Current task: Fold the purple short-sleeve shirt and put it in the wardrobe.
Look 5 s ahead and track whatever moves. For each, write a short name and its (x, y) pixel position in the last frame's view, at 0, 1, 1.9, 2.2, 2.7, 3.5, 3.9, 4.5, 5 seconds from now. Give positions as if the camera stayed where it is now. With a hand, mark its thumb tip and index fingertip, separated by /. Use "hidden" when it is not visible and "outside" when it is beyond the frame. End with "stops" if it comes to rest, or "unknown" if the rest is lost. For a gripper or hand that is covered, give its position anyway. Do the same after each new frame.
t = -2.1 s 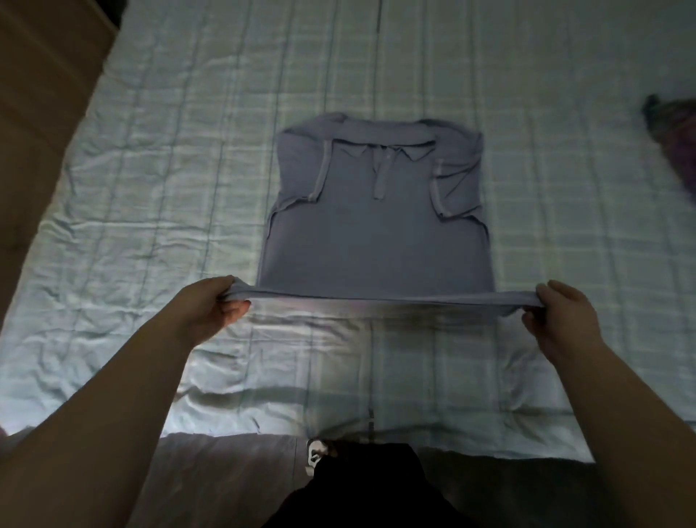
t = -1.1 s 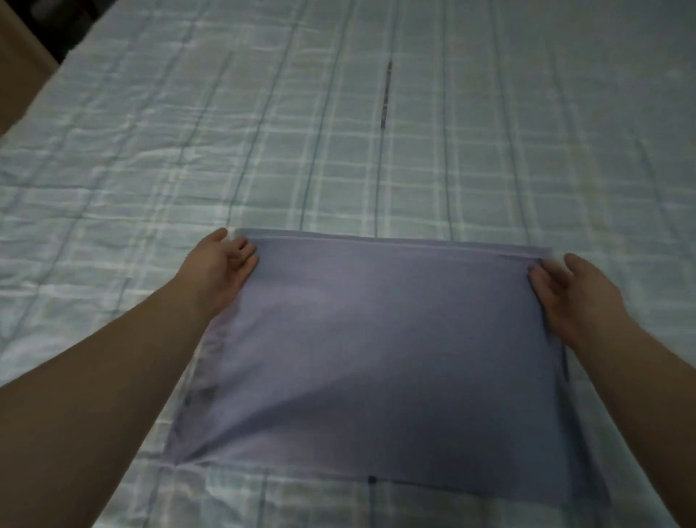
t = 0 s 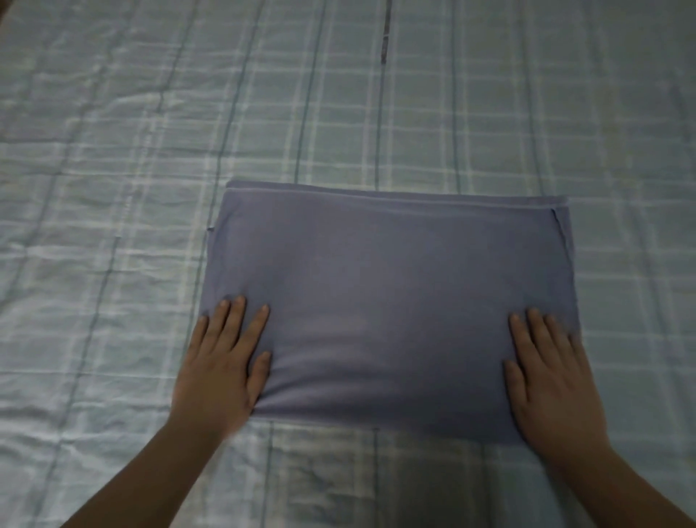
purple short-sleeve shirt: (391, 310) (395, 284) (307, 302) (279, 303) (258, 297) (277, 300) (268, 411) (231, 523) (279, 439)
left hand: (264, 347)/(260, 308) (584, 270)/(548, 211) (257, 210)/(293, 190) (213, 219)/(229, 185) (194, 290)/(212, 255) (192, 402)/(234, 361) outside/(200, 502) outside (189, 370)/(188, 331)
right hand: (512, 359)/(519, 319) (560, 380)/(586, 390) (235, 382)/(252, 325) (159, 412)/(178, 339) (274, 380)/(290, 336) (358, 424)/(337, 373) outside/(342, 510) outside (383, 392)/(387, 373)

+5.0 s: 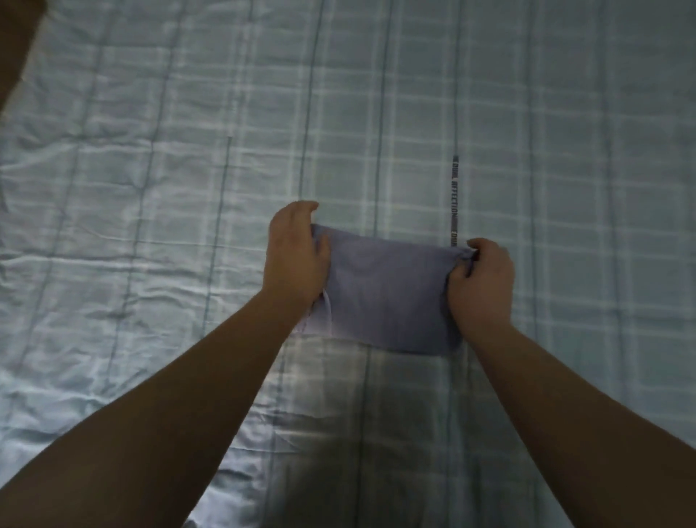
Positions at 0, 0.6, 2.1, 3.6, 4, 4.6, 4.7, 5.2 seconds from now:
left hand: (320, 236)/(315, 208) (353, 289)/(351, 255) unknown
right hand: (467, 260)/(467, 249) (409, 295)/(421, 259) unknown

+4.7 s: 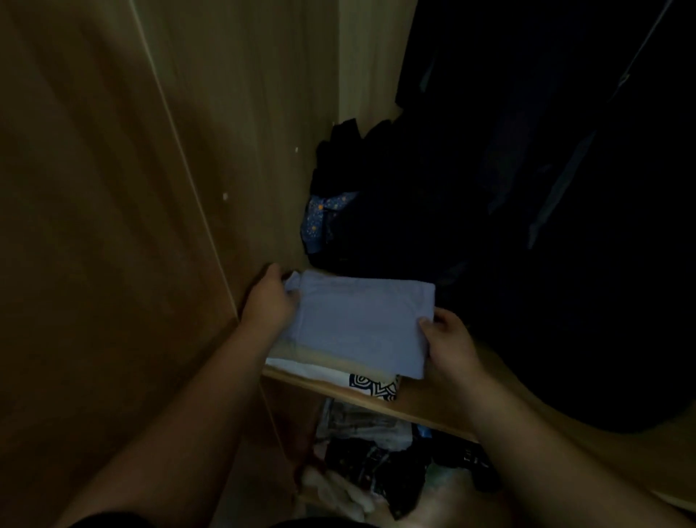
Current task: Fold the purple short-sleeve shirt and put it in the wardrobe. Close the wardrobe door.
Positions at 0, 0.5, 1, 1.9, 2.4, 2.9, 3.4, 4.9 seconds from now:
purple short-sleeve shirt: (357, 321) (351, 321) (365, 327) (346, 333) stops
wooden wardrobe door: (98, 261) (98, 261) (98, 261) (98, 261) (98, 261) (98, 261) (98, 261) (159, 240)
left hand: (298, 290)/(291, 279) (327, 313)/(323, 292) (333, 317)/(326, 283) unknown
right hand: (421, 315)/(422, 310) (365, 327)/(377, 298) (409, 339)/(422, 305) unknown

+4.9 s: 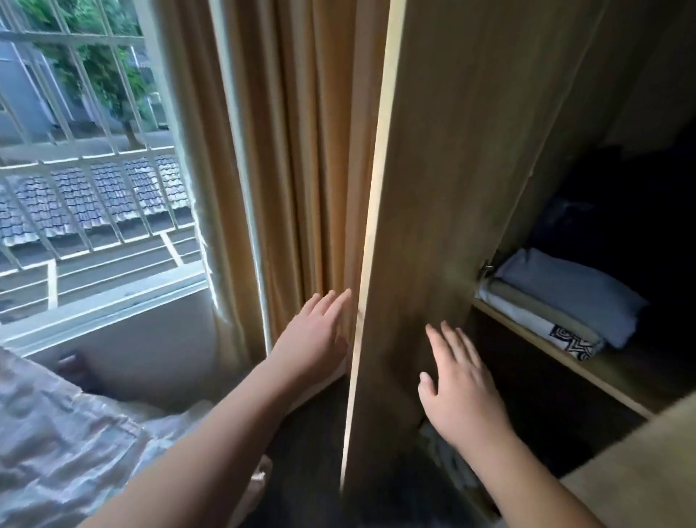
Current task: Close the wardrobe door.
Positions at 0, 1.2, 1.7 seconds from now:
wooden wardrobe door: (644, 477) (644, 477) outside
wooden wardrobe door: (446, 196) (575, 236) (552, 235)
left hand: (344, 336)/(346, 288) (630, 440)/(679, 383) (639, 388)/outside
right hand: (423, 369)/(432, 321) outside outside

